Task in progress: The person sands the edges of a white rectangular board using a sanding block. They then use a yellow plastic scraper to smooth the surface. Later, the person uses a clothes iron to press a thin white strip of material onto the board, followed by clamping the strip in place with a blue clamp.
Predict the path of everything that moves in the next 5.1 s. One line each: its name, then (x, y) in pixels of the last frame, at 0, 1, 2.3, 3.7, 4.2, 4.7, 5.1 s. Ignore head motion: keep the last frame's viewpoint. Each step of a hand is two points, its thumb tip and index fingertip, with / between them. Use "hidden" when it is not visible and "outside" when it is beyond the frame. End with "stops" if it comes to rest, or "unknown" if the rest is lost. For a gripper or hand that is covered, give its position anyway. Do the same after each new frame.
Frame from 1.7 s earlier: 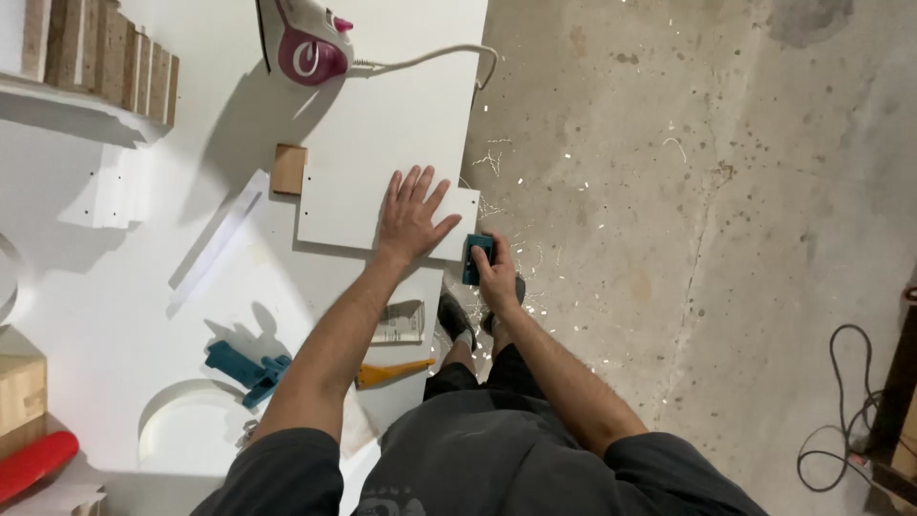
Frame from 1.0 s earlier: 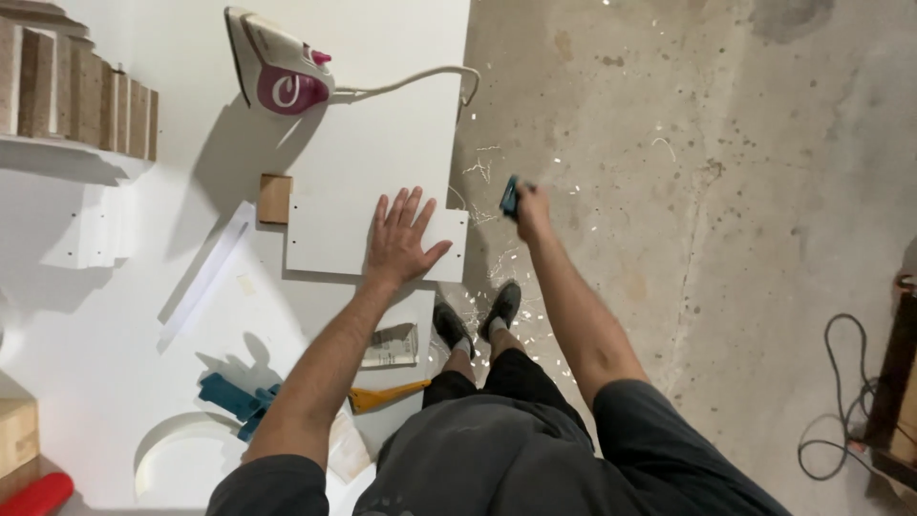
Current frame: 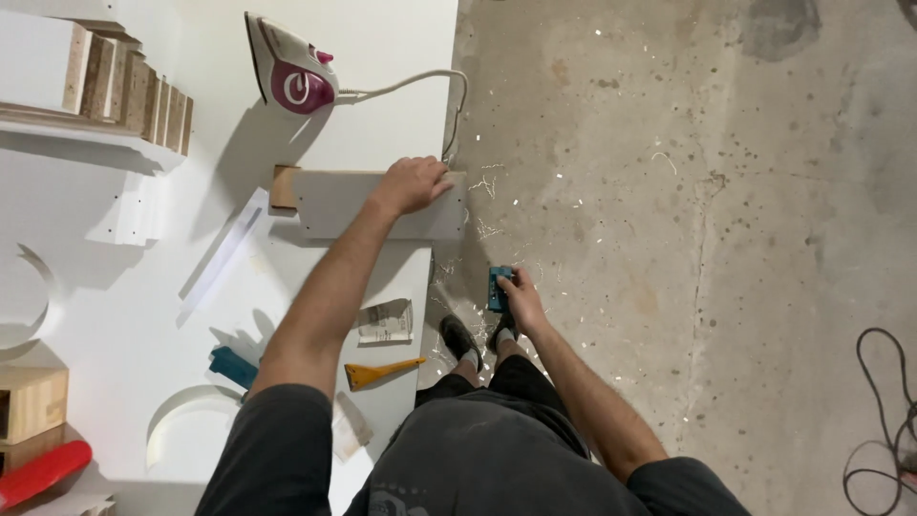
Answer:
small teal edge trimmer: (500, 288) (466, 257) (535, 248) (308, 297) stops
small brown wooden block: (284, 188) (284, 188) (284, 188) (284, 188) (337, 237) (390, 286) (396, 293)
worn piece of sandpaper: (384, 321) (384, 321) (384, 321) (384, 321) (393, 282) (403, 274) (417, 293)
left hand: (452, 187)/(441, 180) (446, 198)/(427, 186) (476, 222)/(473, 214) (275, 226)/(273, 226) (274, 163)/(274, 163) (380, 283)/(370, 273) (392, 301)/(381, 284)
right hand: (495, 280)/(499, 269) (461, 253)/(470, 232) (537, 244)/(546, 223) (362, 310)/(361, 287) (415, 277)/(417, 264) (408, 289)/(409, 272) (417, 305)/(415, 284)

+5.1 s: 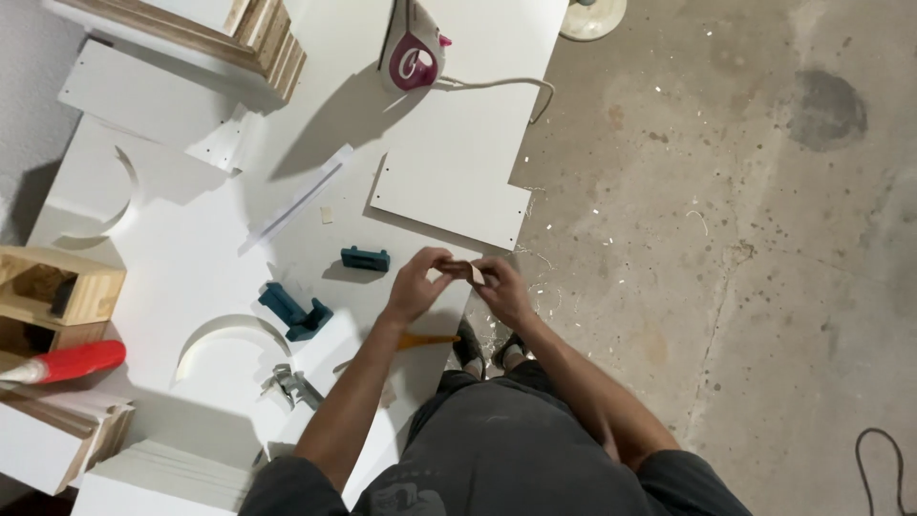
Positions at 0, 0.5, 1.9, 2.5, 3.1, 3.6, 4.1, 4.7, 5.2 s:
small brown wooden block: (456, 269) hidden (509, 267) (528, 245) (527, 224) (517, 247) (529, 190) (515, 232) (461, 286)
worn piece of sandpaper: (474, 274) (501, 296) (508, 264) (527, 244) (526, 224) (516, 247) (530, 189) (514, 231) (459, 283)
left hand: (455, 274)/(450, 254) (496, 313)/(496, 307) (526, 273)/(512, 261) (512, 196)/(500, 177) (512, 191)/(502, 175) (513, 189)/(501, 176) stops
right hand: (472, 285)/(475, 265) (517, 315)/(512, 311) (506, 283)/(515, 259) (517, 250)/(531, 238) (522, 226)/(527, 215) (511, 249)/(515, 240) (525, 197)/(527, 186) (513, 236)/(512, 229) (467, 292)/(464, 288)

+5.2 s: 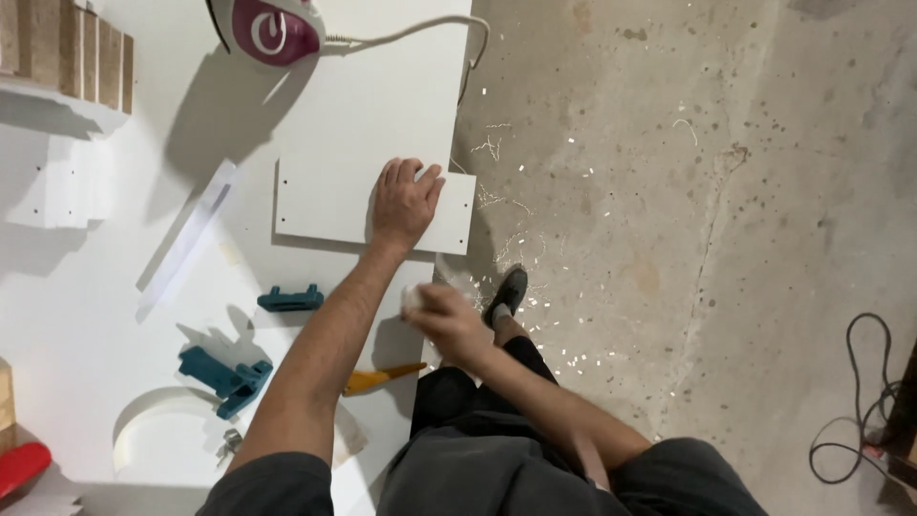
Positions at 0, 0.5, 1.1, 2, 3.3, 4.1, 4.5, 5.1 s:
small brown wooden block: (415, 302) (403, 314) (403, 314) (403, 314) (403, 314) (386, 315) (475, 292) (476, 236)
worn piece of sandpaper: (413, 300) (415, 306) (415, 306) (415, 306) (415, 306) (453, 298) (473, 293) (476, 232)
yellow plastic scraper: (381, 377) (365, 381) (461, 289) (474, 228) (416, 370) (382, 369) stops
left hand: (444, 179)/(437, 168) (445, 181)/(438, 170) (444, 181)/(438, 171) (447, 182)/(440, 171) (504, 163)/(480, 171) (424, 181)/(413, 171) stops
right hand: (421, 317)/(417, 314) (372, 388)/(370, 374) (464, 286)/(458, 281) (476, 222)/(472, 221) (418, 380)/(416, 363) (382, 326)/(382, 314) (484, 273)/(479, 266) (465, 250)/(473, 235)

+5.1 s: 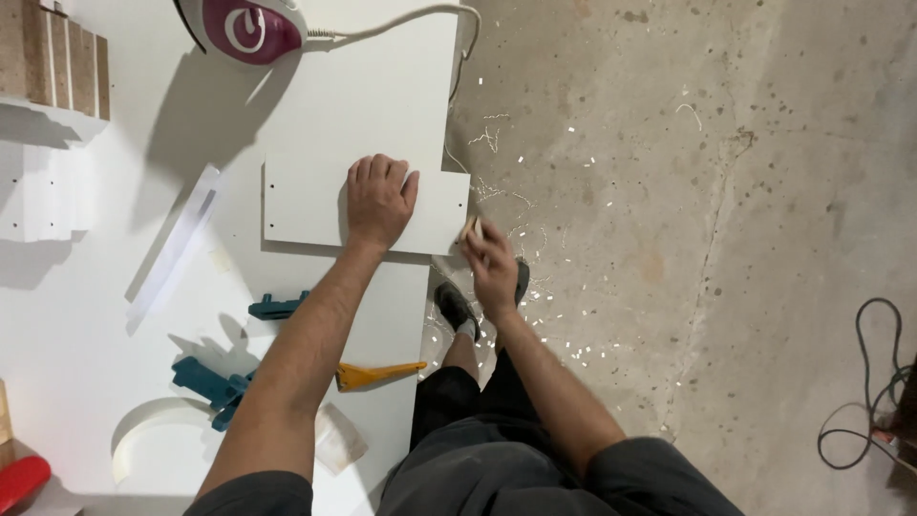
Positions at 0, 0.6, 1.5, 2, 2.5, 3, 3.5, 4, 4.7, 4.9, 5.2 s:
white rectangular board with holes: (367, 208) (367, 208) (367, 208) (367, 208) (367, 208) (367, 208) (367, 208) (367, 208) (370, 199) (361, 177) (381, 165)
small brown wooden block: (471, 234) (479, 188) (456, 235) (473, 173) (472, 226) (461, 232) (463, 171) (442, 278) (506, 308) (510, 308) (513, 304)
worn piece of sandpaper: (471, 229) (479, 184) (455, 234) (473, 170) (472, 223) (460, 231) (469, 170) (439, 278) (503, 303) (509, 303) (512, 299)
left hand: (416, 174)/(404, 170) (421, 173)/(402, 179) (421, 168)/(401, 179) (421, 169)/(400, 178) (421, 169)/(401, 178) (422, 169)/(402, 178) (421, 169)/(401, 179) (421, 167)/(401, 175) (458, 239)/(484, 214) (470, 206)/(482, 195) (483, 174)/(474, 156)
right hand: (460, 248)/(468, 233) (472, 201)/(473, 189) (449, 250)/(443, 242) (467, 190)/(471, 175) (469, 240)/(467, 228) (455, 242)/(451, 237) (448, 184)/(443, 180) (434, 285)/(432, 262) (497, 327)/(498, 313) (500, 325)/(503, 312) (507, 319)/(513, 306)

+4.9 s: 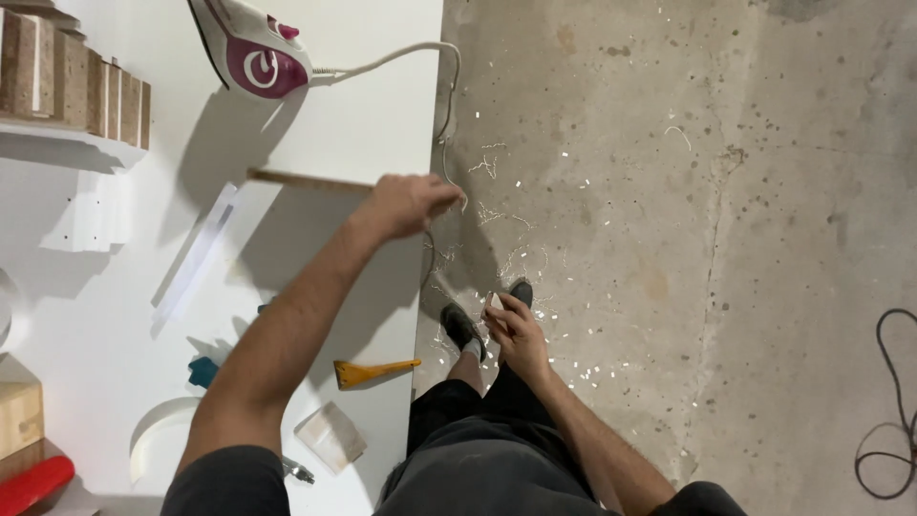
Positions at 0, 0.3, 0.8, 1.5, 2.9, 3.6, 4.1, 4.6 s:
white rectangular board with holes: (354, 186) (373, 178) (366, 211) stops
small brown wooden block: (496, 305) (498, 301) (486, 288) (455, 238) (449, 225) (441, 223) (457, 219) (456, 184)
worn piece of sandpaper: (496, 302) (498, 298) (483, 288) (456, 236) (449, 222) (440, 220) (457, 217) (457, 182)
left hand: (450, 208)/(461, 198) (462, 182)/(456, 168) (447, 183)/(433, 168) (426, 188)/(411, 181) (425, 179)/(408, 180) stops
right hand: (486, 321)/(488, 309) (492, 315)/(497, 303) (498, 271)/(495, 263) (443, 251)/(449, 238) (446, 237)/(442, 229) (439, 234)/(437, 226) (448, 226)/(448, 220) (448, 193)/(447, 185)

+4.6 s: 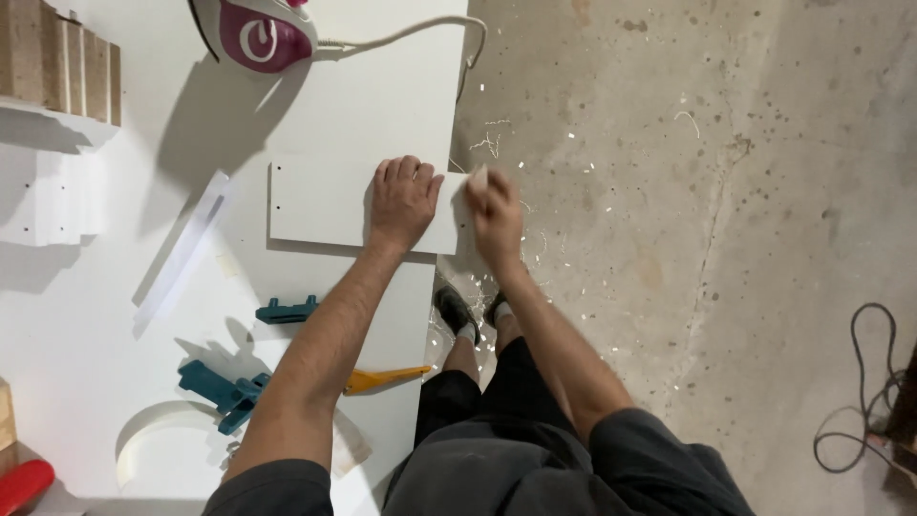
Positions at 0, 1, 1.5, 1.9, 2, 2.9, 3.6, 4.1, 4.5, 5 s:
small brown wooden block: (477, 183) (471, 192) (456, 241) (456, 190) (461, 167) (404, 325) (404, 325) (404, 325) (404, 325) (448, 297)
worn piece of sandpaper: (477, 181) (471, 189) (456, 240) (459, 187) (465, 165) (413, 310) (413, 310) (413, 310) (413, 310) (451, 290)
right hand: (468, 193)/(468, 185) (465, 207)/(461, 200) (446, 256)/(439, 258) (446, 214)/(449, 214) (448, 183)/(447, 181) (453, 248)/(456, 243) (472, 179)/(472, 180) (460, 151)/(448, 166) (438, 265)/(436, 266) (393, 336)/(381, 313)

